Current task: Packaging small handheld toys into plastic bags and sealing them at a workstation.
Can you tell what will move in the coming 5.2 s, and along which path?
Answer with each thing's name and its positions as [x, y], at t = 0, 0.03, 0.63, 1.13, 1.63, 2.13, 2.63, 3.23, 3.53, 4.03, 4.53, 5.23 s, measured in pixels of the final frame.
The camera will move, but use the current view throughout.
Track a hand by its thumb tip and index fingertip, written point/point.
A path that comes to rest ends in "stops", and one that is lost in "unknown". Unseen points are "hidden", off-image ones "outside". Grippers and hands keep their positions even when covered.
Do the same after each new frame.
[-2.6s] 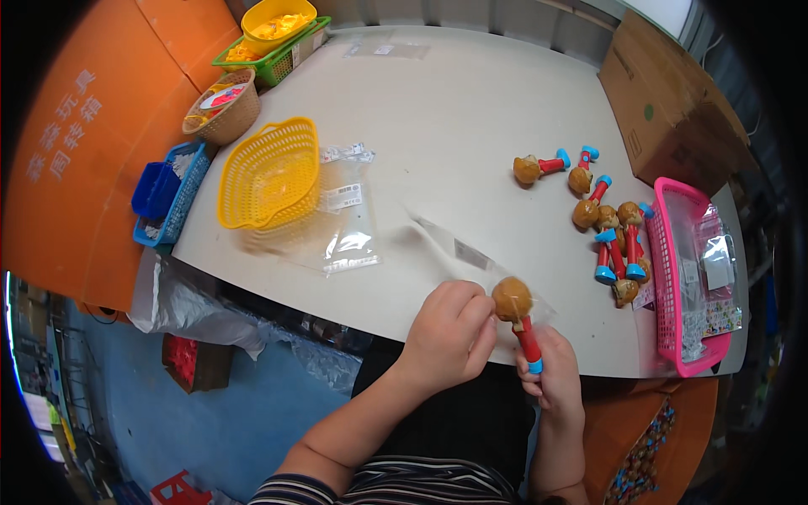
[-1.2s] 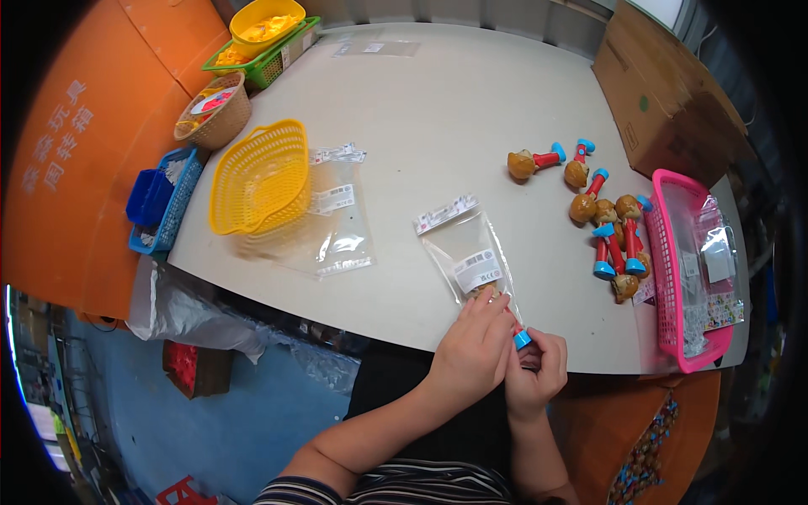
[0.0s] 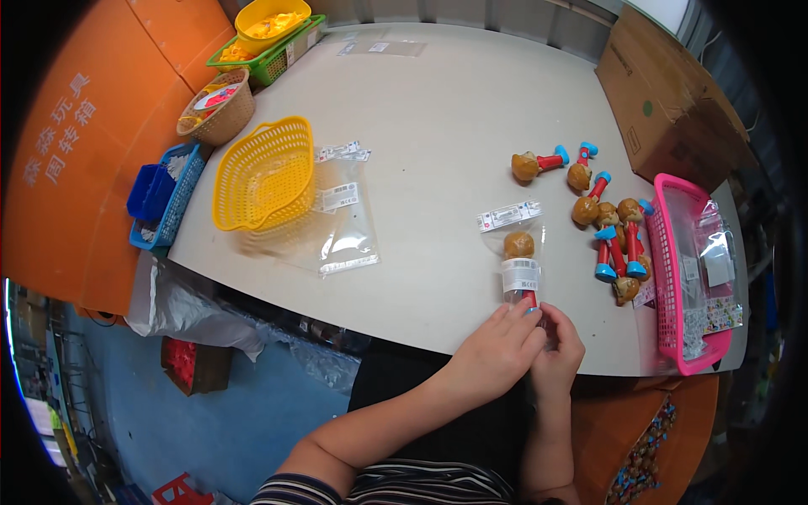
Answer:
toy with brown head, red handle and blue base: [523, 271] [524, 272] [523, 278] [486, 276] [481, 274] [487, 289] [481, 294] [477, 285] [482, 282] [484, 282] [488, 279] [492, 275]
clear plastic bag with barcode label: [518, 261] [519, 261] [523, 269] [482, 268] [477, 269] [484, 291] [472, 293] [472, 281] [479, 279] [482, 278] [486, 275] [490, 270]
left hand: [523, 348]/[536, 324] [523, 348]/[537, 322] [505, 330]/[507, 316] [482, 336]/[481, 330] [487, 346]/[491, 338] [441, 263]/[422, 253] [445, 261]/[419, 238] [487, 365]/[491, 347] [489, 369]/[492, 360] [515, 364]/[518, 354] [505, 376]/[504, 371] [512, 364]/[514, 355]
right hand: [527, 329]/[544, 304] [529, 328]/[545, 305] [521, 330]/[541, 304] [498, 329]/[516, 309] [489, 328]/[509, 308] [498, 346]/[517, 317] [489, 346]/[508, 330] [517, 346]/[518, 330] [524, 343]/[520, 340] stops

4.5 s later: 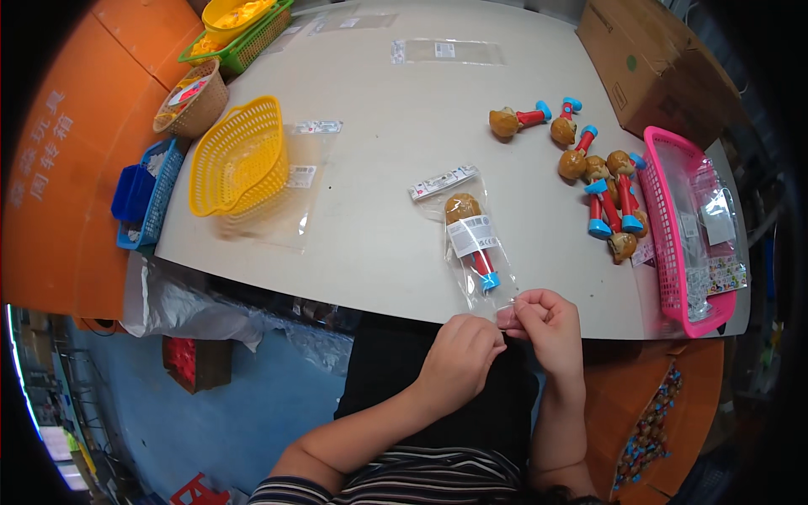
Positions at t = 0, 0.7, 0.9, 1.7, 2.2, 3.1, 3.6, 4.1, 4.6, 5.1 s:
toy with brown head, red handle and blue base: [475, 241] [478, 238] [476, 237] [478, 237] [484, 236] [491, 241] [478, 239] [478, 239] [479, 246] [488, 252]
clear plastic bag with barcode label: [472, 237] [476, 232] [473, 233] [475, 232] [480, 233] [489, 240] [475, 241] [478, 240] [478, 248] [481, 250]
left hand: [500, 344]/[498, 338] [506, 331]/[508, 321] [507, 332]/[507, 322] [507, 331]/[509, 321] [509, 329]/[512, 315] [222, 229]/[229, 225] [232, 174]/[217, 164] [464, 319]/[473, 309] [454, 321]/[462, 310] [454, 328]/[460, 317]
right hand: [518, 301]/[514, 301] [518, 305]/[513, 303] [517, 305]/[512, 303] [517, 303]/[512, 303] [517, 304]/[512, 302] [523, 306]/[521, 306] [523, 313]/[517, 307] [517, 319]/[507, 310] [510, 326]/[516, 325] [515, 323]/[518, 318]

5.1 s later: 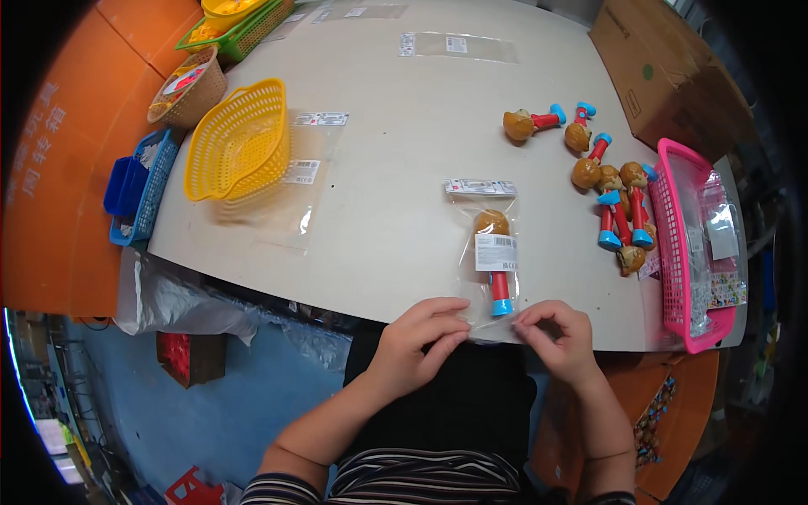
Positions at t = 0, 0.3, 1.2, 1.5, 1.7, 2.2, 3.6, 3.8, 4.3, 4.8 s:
toy with brown head, red handle and blue base: [496, 260] [499, 267] [499, 262] [498, 263] [499, 265] [504, 263] [503, 274] [507, 283] [471, 354] [404, 356]
clear plastic bag with barcode label: [490, 258] [492, 262] [492, 259] [493, 259] [495, 260] [500, 260] [498, 269] [499, 278] [467, 345] [392, 341]
left hand: [460, 338]/[466, 327] [462, 335]/[463, 333] [457, 304]/[467, 309] [462, 297]/[471, 301] [463, 300]/[472, 302] [464, 306]/[473, 303] [466, 317]/[462, 292] [455, 304]/[447, 273] [480, 331]/[467, 286] [410, 352]/[397, 306]
right hand: [520, 333]/[524, 329] [527, 325]/[534, 321] [536, 298]/[524, 299] [523, 305]/[514, 311] [519, 311]/[512, 318] [527, 309]/[522, 313] [525, 334]/[534, 329] [527, 344]/[535, 337] [492, 411]/[502, 404] [435, 417]/[441, 363]

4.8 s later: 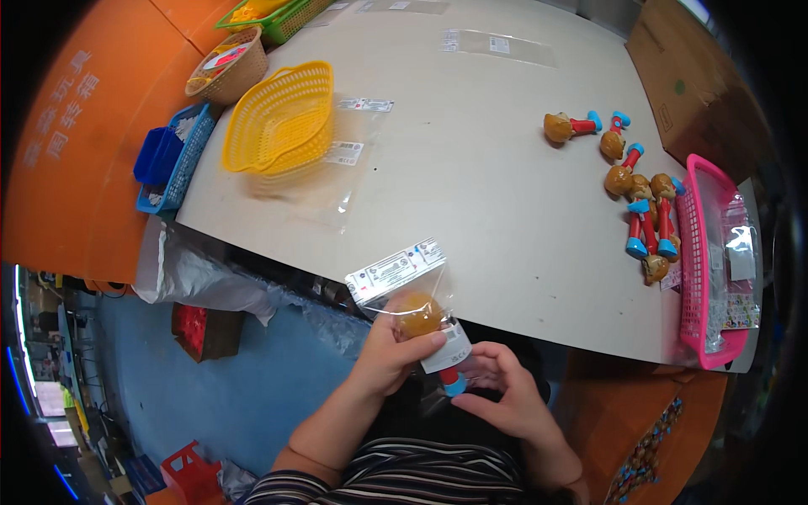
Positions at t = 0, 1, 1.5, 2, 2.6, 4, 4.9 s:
toy with brown head, red handle and blue base: [433, 342] [350, 354] hidden hidden hidden hidden hidden
clear plastic bag with barcode label: [423, 326] [344, 348] hidden hidden hidden hidden hidden
clear plastic bag with barcode label: [330, 164] [330, 164] [330, 164] [330, 164] [330, 164] [448, 214] [459, 206]
toy with brown head, red handle and blue base: [664, 212] [664, 212] [664, 212] [664, 212] [666, 195] [662, 177] [662, 177]
left hand: [440, 338]/[430, 292] [343, 343]/[345, 318] [329, 282]/[331, 281] [251, 165]/[248, 159] [401, 230]/[394, 209] [478, 290]/[473, 255] [474, 276]/[477, 268]
right hand: [456, 406]/[467, 353] [395, 396]/[397, 350] outside [571, 305]/[565, 298] [623, 235]/[650, 203] [473, 245]/[478, 267] [576, 134]/[572, 121]

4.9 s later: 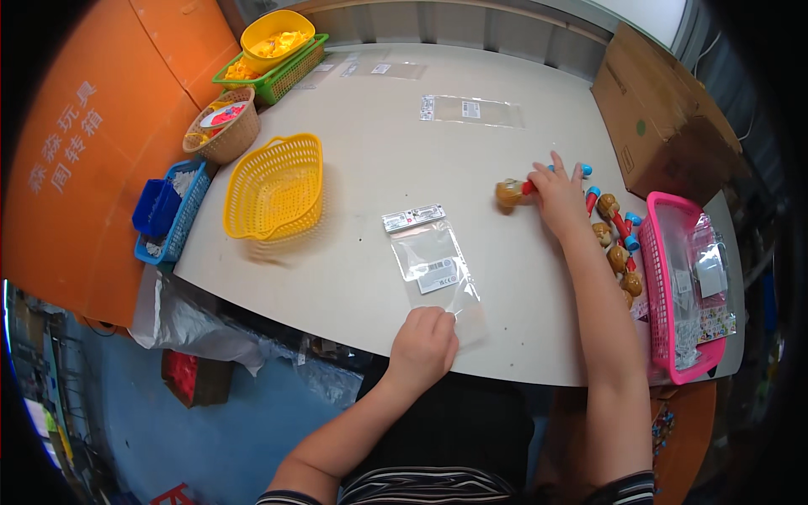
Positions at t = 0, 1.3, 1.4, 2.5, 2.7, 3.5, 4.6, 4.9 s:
toy with brown head, red handle and blue base: [521, 191] [490, 353] [487, 354] [490, 322] [492, 321] [494, 334] [499, 293] [493, 296]
clear plastic bag with barcode label: [433, 270] [423, 278] [434, 275] [470, 268] [474, 265] [463, 290] [498, 292] [490, 296]
left hand: [449, 330]/[451, 323] [470, 331]/[467, 326] [472, 331]/[470, 327] [489, 327]/[490, 318] [490, 327]/[492, 317] [504, 348]/[505, 335] [482, 352]/[482, 323] [472, 351]/[469, 342]
right hand: [540, 190]/[535, 179] [496, 364]/[499, 348] [495, 363]/[499, 348] [493, 373]/[511, 347] [489, 367]/[508, 346] [510, 363]/[521, 346] [503, 340]/[516, 316] [505, 343]/[517, 321]

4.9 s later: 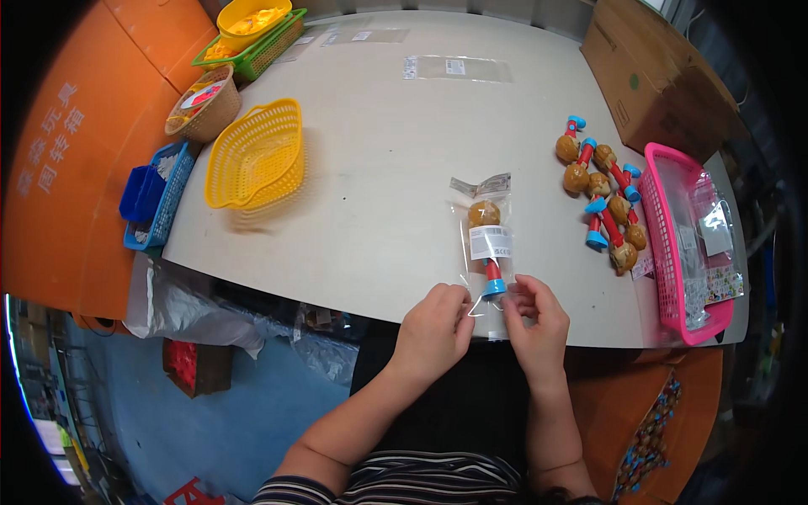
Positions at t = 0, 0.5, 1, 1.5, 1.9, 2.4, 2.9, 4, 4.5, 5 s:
toy with brown head, red handle and blue base: [489, 247] [482, 251] [482, 253] [481, 265] [489, 247] [491, 244] [487, 251] [489, 257] [489, 263] [484, 263]
left hand: [470, 311]/[466, 300] [488, 341]/[488, 329] [508, 342]/[509, 330] [419, 356]/[407, 357] [235, 154]/[227, 150] [464, 316]/[489, 302] [457, 335]/[472, 322] [449, 319]/[450, 317] [449, 327]/[447, 325] [458, 316]/[445, 292]
right hand: [505, 302]/[517, 277] [521, 324]/[517, 318] [516, 325]/[511, 327] [512, 320]/[508, 323] [518, 317]/[513, 324] [512, 325]/[507, 327] [518, 347]/[528, 317] [518, 329]/[514, 330] [520, 326]/[517, 316] [511, 316]/[503, 319]

